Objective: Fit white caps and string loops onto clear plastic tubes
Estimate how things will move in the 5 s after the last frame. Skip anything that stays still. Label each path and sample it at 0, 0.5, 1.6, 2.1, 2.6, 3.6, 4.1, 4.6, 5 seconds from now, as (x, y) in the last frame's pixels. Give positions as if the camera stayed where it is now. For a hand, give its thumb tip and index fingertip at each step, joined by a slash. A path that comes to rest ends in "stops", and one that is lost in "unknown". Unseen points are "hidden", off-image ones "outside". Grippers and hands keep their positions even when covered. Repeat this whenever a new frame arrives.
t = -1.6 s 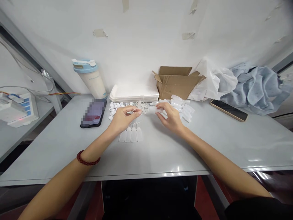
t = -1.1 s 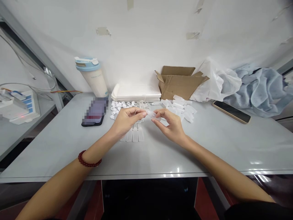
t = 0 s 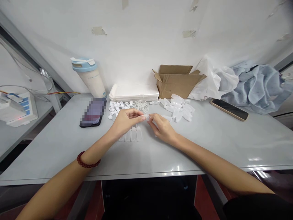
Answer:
clear plastic tube: (148, 117) (148, 119) (150, 122) (149, 126) (145, 131) stops
clear plastic tube: (158, 130) (158, 136) (158, 136) (158, 136) (158, 136) (158, 136) (158, 136) (161, 134) (163, 114)
white string loop: (145, 116) (145, 117) (149, 113) hidden hidden hidden (143, 124) stops
left hand: (148, 118)/(144, 116) (148, 119)/(145, 121) (151, 128)/(154, 115) (150, 131)/(150, 121) (147, 138)/(146, 128) (146, 137)/(145, 128) (131, 113)/(134, 113) (129, 113)/(135, 111) (129, 109)/(134, 108)
right hand: (151, 122)/(149, 124) (149, 123)/(147, 116) (152, 116)/(147, 114) (148, 120)/(146, 124) (149, 126)/(146, 128) (148, 129)/(145, 129) (151, 130)/(148, 128) (163, 135)/(153, 133) (160, 116)/(160, 113)

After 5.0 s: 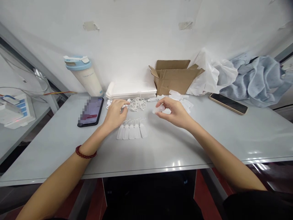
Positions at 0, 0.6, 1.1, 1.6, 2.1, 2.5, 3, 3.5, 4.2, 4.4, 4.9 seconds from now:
clear plastic tube: (158, 110) (148, 113) (145, 116) (145, 114) (144, 116) (144, 114) (145, 118) (148, 130) stops
white string loop: (127, 106) (138, 111) (141, 113) (142, 112) (143, 114) (144, 112) hidden hidden hidden hidden (146, 121)
left hand: (126, 107)/(131, 105) (137, 110)/(137, 108) (139, 114)/(140, 112) (143, 111)/(143, 114) (145, 118)/(144, 116) (145, 118)/(144, 115) (147, 125)/(150, 116) (149, 136)/(150, 127) (146, 137)/(149, 128) (147, 136)/(149, 127) (125, 109)/(131, 108)
right hand: (157, 113)/(157, 109) (149, 116)/(153, 114) (147, 121)/(150, 114) (147, 117)/(150, 113) (145, 122)/(142, 113) (145, 119)/(145, 113) (145, 118)/(146, 114) (152, 122)/(153, 129) (152, 127)/(149, 130) stops

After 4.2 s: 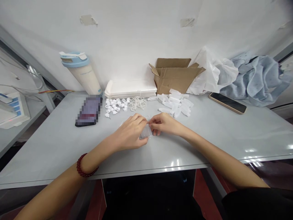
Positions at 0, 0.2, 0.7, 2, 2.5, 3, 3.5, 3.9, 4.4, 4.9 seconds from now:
clear plastic tube: hidden hidden hidden (161, 111) (146, 114) (147, 117) (147, 119) (147, 118) (148, 119) (154, 121)
white string loop: hidden hidden hidden (132, 108) (139, 111) (141, 111) (143, 112) (144, 112) (145, 114) (150, 115)
left hand: (147, 136)/(149, 128) (148, 136)/(149, 127) (125, 108)/(130, 108) (128, 111)/(134, 111) (141, 112)/(139, 111) (144, 115)/(141, 109) (146, 117)/(144, 114) (145, 115)/(145, 113) (147, 119)/(146, 114) (146, 119)/(150, 115)
right hand: (152, 127)/(149, 129) (152, 127)/(150, 129) (153, 127)/(151, 128) (163, 114)/(159, 110) (151, 118)/(149, 114) (149, 122)/(145, 112) (147, 125)/(143, 115) (147, 123)/(146, 116) (147, 123)/(150, 116) (152, 121)/(156, 117)

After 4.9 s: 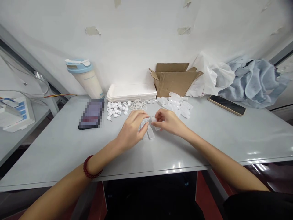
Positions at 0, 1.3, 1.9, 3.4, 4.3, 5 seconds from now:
clear plastic tube: (155, 123) (153, 132) stops
clear plastic tube: hidden hidden hidden (176, 113) (175, 115) (154, 116)
white string loop: hidden hidden hidden hidden (144, 105) (143, 117)
left hand: (146, 122)/(150, 118) (152, 141)/(153, 131) (153, 140)/(154, 129) (137, 113)/(143, 113) (144, 100)/(144, 103) (145, 115)/(144, 116)
right hand: (152, 124)/(156, 119) (153, 129)/(155, 130) (154, 128)/(156, 128) (180, 115)/(175, 113) (180, 116)/(174, 115) (154, 120)/(152, 116)

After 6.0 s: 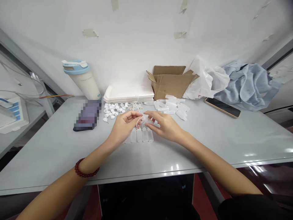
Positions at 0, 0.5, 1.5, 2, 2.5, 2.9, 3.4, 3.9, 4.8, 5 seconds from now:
clear plastic tube: (147, 120) (148, 121) (148, 119) (150, 121) (152, 124) (156, 131) (155, 133) stops
white string loop: (139, 121) (138, 118) (145, 105) (149, 106) hidden hidden hidden hidden (152, 125) (152, 125)
left hand: (143, 118)/(142, 117) (146, 119)/(144, 118) (145, 119)/(144, 116) (151, 128)/(152, 115) (153, 130)/(154, 117) (157, 138)/(158, 125) (156, 140)/(156, 129) (155, 140)/(156, 130) (140, 118)/(142, 115) (136, 115)/(142, 114)
right hand: (147, 124)/(143, 114) (147, 125)/(143, 118) (148, 118)/(146, 113) (152, 119)/(146, 116) (151, 122)/(149, 125) (158, 131)/(161, 133) (157, 135)/(157, 133) (157, 134)/(157, 133) (171, 114)/(169, 114) (175, 114)/(172, 112)

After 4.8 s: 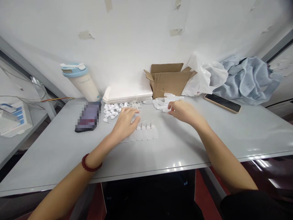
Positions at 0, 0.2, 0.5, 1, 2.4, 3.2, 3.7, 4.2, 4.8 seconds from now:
clear plastic tube: hidden hidden hidden (169, 113) (149, 119) (147, 117) (149, 114) (150, 115) (159, 128)
white string loop: hidden hidden hidden (137, 109) (144, 115) (143, 114) (146, 112) (149, 110) (159, 120)
left hand: (139, 117)/(141, 114) (136, 114)/(142, 113) (136, 113)/(143, 112) (136, 111)/(137, 109) (145, 119)/(142, 116) (145, 119)/(141, 113) (140, 116)/(141, 111) (152, 124)/(152, 114) (160, 134)/(162, 122)
right hand: (170, 112)/(169, 112) (174, 111)/(171, 110) (174, 112)/(171, 109) (173, 114)/(168, 111) (146, 123)/(150, 120) (145, 123)/(144, 113) (148, 118)/(147, 113) (147, 116)/(150, 114) (163, 123)/(162, 127)

